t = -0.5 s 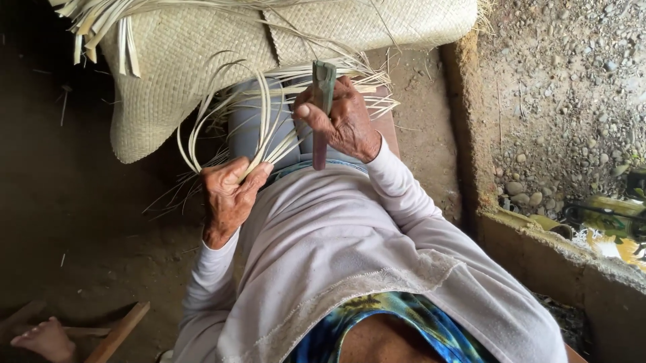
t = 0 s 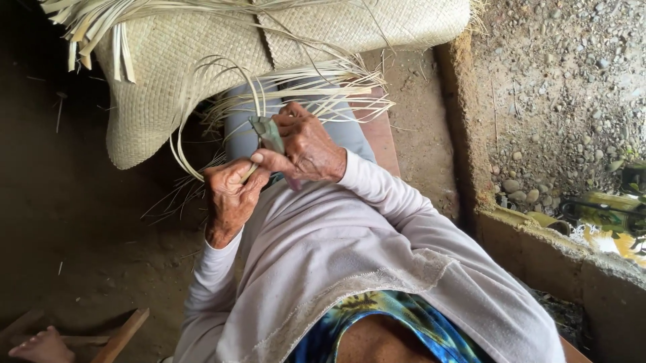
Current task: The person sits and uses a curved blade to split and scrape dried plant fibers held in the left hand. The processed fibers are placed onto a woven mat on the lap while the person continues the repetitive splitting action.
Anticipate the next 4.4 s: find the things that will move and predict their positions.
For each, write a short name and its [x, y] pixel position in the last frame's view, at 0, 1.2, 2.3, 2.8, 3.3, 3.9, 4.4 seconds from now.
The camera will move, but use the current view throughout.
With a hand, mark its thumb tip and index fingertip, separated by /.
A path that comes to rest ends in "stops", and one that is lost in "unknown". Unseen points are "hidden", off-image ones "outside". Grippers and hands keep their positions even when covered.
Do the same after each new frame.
greenish scraping blade: [274, 146] [282, 111] [385, 57] [288, 124] [266, 146] [493, 47] [350, 93]
bunch of pale dried fiber strips: [254, 106] [219, 90] [241, 127] [243, 126] [250, 113] [185, 131] [172, 138]
left hand: [268, 162]/[253, 184] [245, 140]/[244, 136] [236, 174]/[231, 193] [250, 163]/[242, 186] [254, 159]/[259, 154] [182, 195]/[169, 212] [182, 178]/[174, 202]
right hand: [254, 155]/[284, 156] [271, 117]/[298, 130] [377, 40]/[392, 60] [273, 130]/[291, 131] [258, 143]/[270, 136] [493, 27]/[482, 52] [352, 73]/[352, 84]

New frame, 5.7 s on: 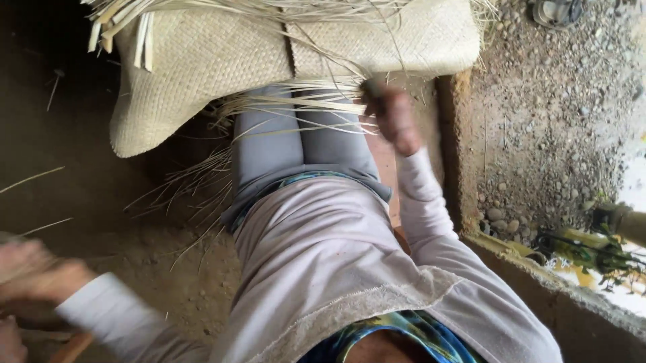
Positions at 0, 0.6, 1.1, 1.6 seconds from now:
greenish scraping blade: [372, 96] [298, 136] [415, 115] [433, 119]
bunch of pale dried fiber strips: [30, 202] [237, 137] [233, 168] hidden
left hand: [28, 228]/[39, 232] [272, 141]/[281, 136] [85, 211]/[54, 190] unknown
right hand: [365, 96]/[362, 88] [300, 147]/[304, 146] [407, 120]/[409, 125] [429, 125]/[429, 125]

